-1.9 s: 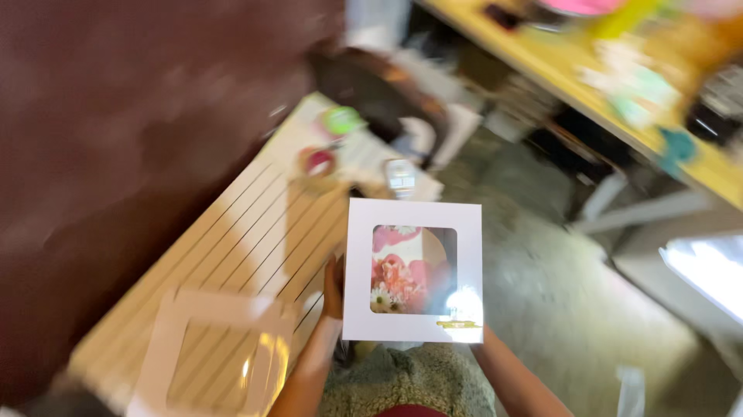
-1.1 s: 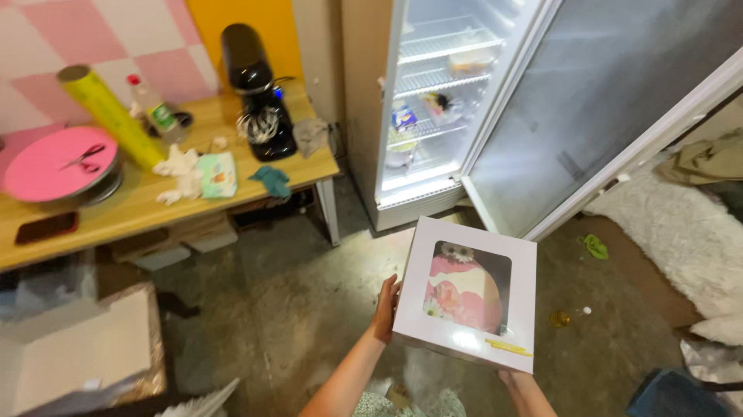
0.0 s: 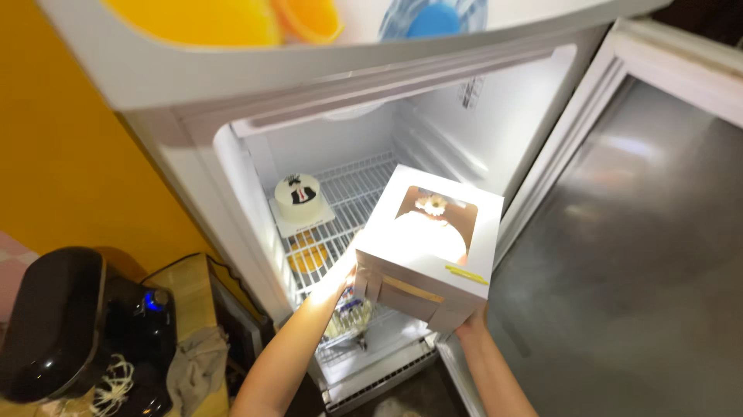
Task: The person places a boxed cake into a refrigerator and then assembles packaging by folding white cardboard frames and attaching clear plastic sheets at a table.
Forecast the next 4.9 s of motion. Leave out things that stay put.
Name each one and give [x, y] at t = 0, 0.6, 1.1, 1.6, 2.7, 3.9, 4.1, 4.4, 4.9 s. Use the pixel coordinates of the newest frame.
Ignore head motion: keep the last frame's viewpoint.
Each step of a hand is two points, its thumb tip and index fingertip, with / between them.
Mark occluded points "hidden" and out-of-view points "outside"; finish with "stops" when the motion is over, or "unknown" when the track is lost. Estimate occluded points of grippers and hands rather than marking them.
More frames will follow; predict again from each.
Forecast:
white windowed box with pink cake: [428, 246] [445, 166] [420, 150] [417, 138] [402, 115] [427, 101] stops
glass refrigerator door: [627, 243] [627, 243] [627, 243] [627, 243] [627, 243] [627, 243] [627, 243] [627, 243] [677, 298]
left hand: [376, 240]/[390, 249] [368, 175]/[379, 188] [350, 167]/[358, 174] [369, 178]/[352, 169] [387, 200]/[370, 188] [416, 216]/[411, 199] [464, 251]/[469, 242] [518, 307]/[527, 303] outside
right hand: [468, 272]/[453, 264] [479, 197]/[463, 196] [469, 199]/[449, 201] [454, 196]/[442, 198] [437, 179]/[413, 190] [474, 196]/[443, 191] [540, 254]/[505, 239] [628, 354]/[585, 325] outside

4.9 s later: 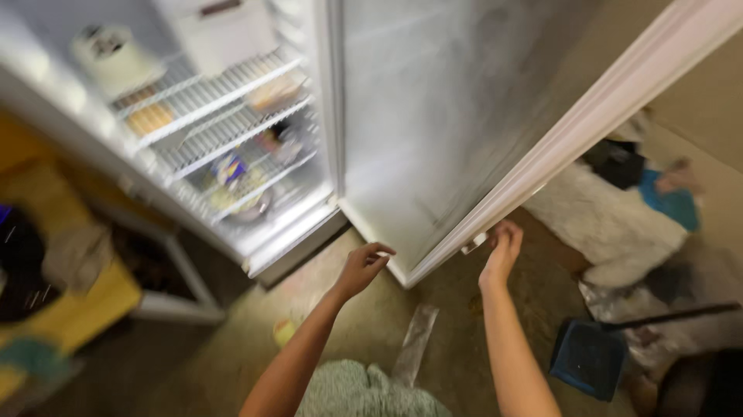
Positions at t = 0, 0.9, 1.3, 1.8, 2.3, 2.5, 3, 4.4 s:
glass refrigerator door: [488, 116] [412, 259] [336, 407] [336, 407] hidden hidden hidden hidden
left hand: [386, 258]/[392, 254] outside outside outside outside outside outside outside
right hand: [504, 230]/[500, 228] [397, 326]/[401, 302] outside outside outside outside outside outside

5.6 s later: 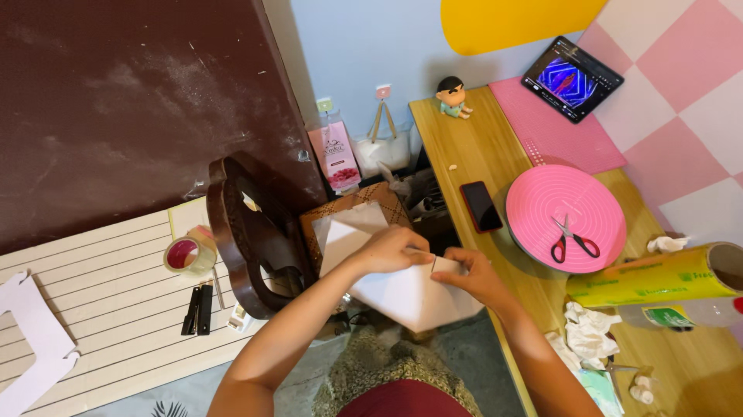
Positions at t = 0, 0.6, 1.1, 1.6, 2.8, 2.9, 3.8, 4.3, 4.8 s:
white foldable cardboard box body: [409, 290] [377, 274] [376, 278] [413, 277] [429, 296] [429, 296] [425, 301] stops
left hand: [431, 261]/[423, 260] [407, 242]/[407, 240] [426, 275]/[433, 259] [374, 245]/[371, 240] [421, 278]/[416, 264] [421, 274]/[416, 262] [415, 274]/[413, 249] [423, 272]/[415, 243] [419, 270]/[408, 241]
right hand: [434, 276]/[441, 274] [459, 278]/[461, 276] [430, 275]/[432, 267] [475, 271]/[483, 274] [434, 267]/[447, 273] [434, 265]/[447, 271] [425, 264]/[432, 267] [427, 261]/[433, 269] [433, 264]/[436, 272]

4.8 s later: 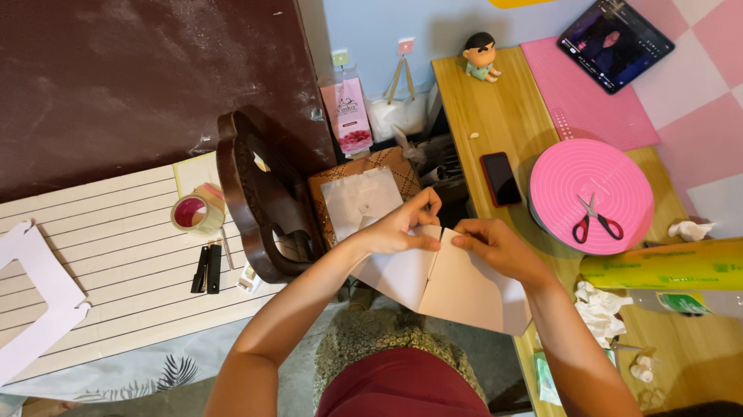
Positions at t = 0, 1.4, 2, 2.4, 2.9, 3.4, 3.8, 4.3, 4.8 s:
white foldable cardboard box body: [439, 278] [456, 262] [461, 219] [424, 227] [488, 178] [482, 173] [479, 175] [502, 169] [473, 176]
left hand: [440, 247]/[431, 216] [404, 205]/[410, 198] [403, 172]/[405, 159] [442, 151]/[444, 140] [421, 184]/[373, 133] [416, 196]/[417, 183] [391, 222]/[393, 180] [368, 194]/[371, 181] [363, 179]/[344, 165]
right hand: [454, 242]/[456, 250] [487, 238]/[485, 227] [518, 214]/[545, 189] [468, 247]/[472, 226] [516, 223]/[525, 204] [498, 223]/[494, 211] [514, 215]/[510, 199] [541, 217]/[544, 198] [516, 212]/[522, 201]

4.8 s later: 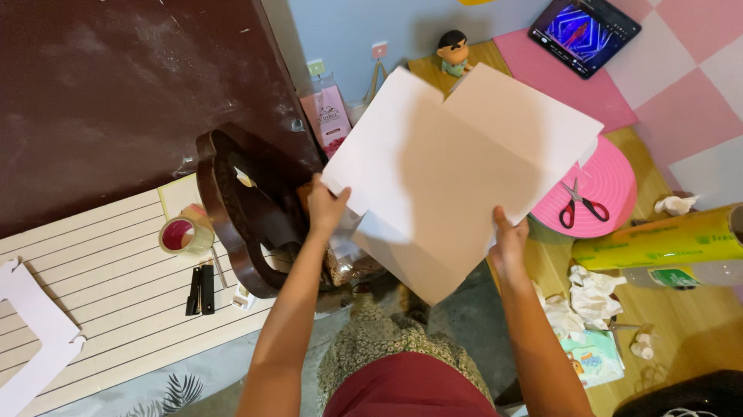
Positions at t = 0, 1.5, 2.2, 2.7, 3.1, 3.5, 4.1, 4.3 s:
white foldable cardboard box body: [455, 176] [429, 194] [416, 192] [400, 188] [373, 216] [366, 204] [396, 180] [385, 193]
left hand: [349, 187]/[328, 176] [373, 208]/[388, 208] [340, 180]/[347, 188] [362, 206]/[382, 202] [324, 201]/[331, 199] [333, 167]/[349, 175] [382, 139]/[374, 149] [379, 155]/[372, 160]
right hand: [499, 208]/[504, 196] [465, 221]/[463, 208] [431, 232]/[428, 223] [419, 247]/[403, 217] [409, 264]/[405, 260] [385, 233]/[388, 209] [395, 195]/[397, 196] [396, 201]/[390, 203]

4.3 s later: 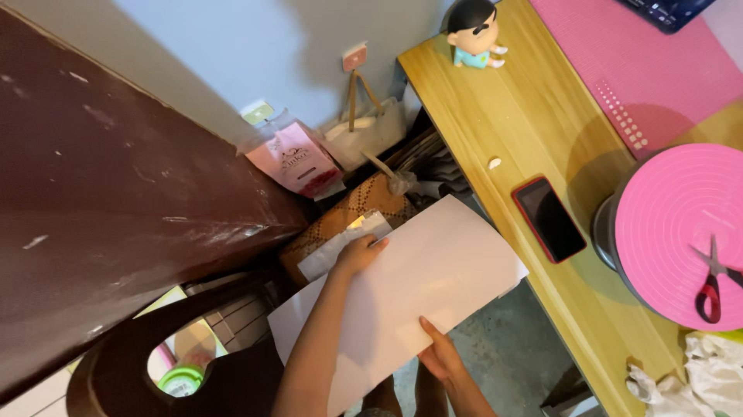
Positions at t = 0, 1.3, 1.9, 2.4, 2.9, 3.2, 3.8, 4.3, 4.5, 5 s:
white foldable cardboard box body: [404, 295] [412, 290] [430, 299] [420, 283] [378, 289] [385, 275] stops
clear plastic sleeve with sheets: [331, 251] [331, 292] [344, 302] [330, 285] [369, 284] [375, 280] [380, 265] [381, 260] [383, 261] [386, 264]
left hand: [386, 242]/[376, 241] [337, 294]/[330, 294] [349, 300]/[341, 297] [322, 299]/[311, 283] [341, 299]/[319, 283] [405, 348]/[396, 319] [400, 322]/[397, 319] [401, 320]/[397, 317] [400, 321]/[397, 317] [401, 315]/[399, 311]
right hand: [424, 321]/[414, 311] [440, 263]/[444, 254] [457, 273]/[462, 263] [439, 268]/[445, 257] [431, 272]/[431, 268] [443, 323]/[439, 322] [411, 300]/[416, 305] [415, 283]/[430, 293] [422, 285]/[428, 292] [434, 298]/[433, 300]

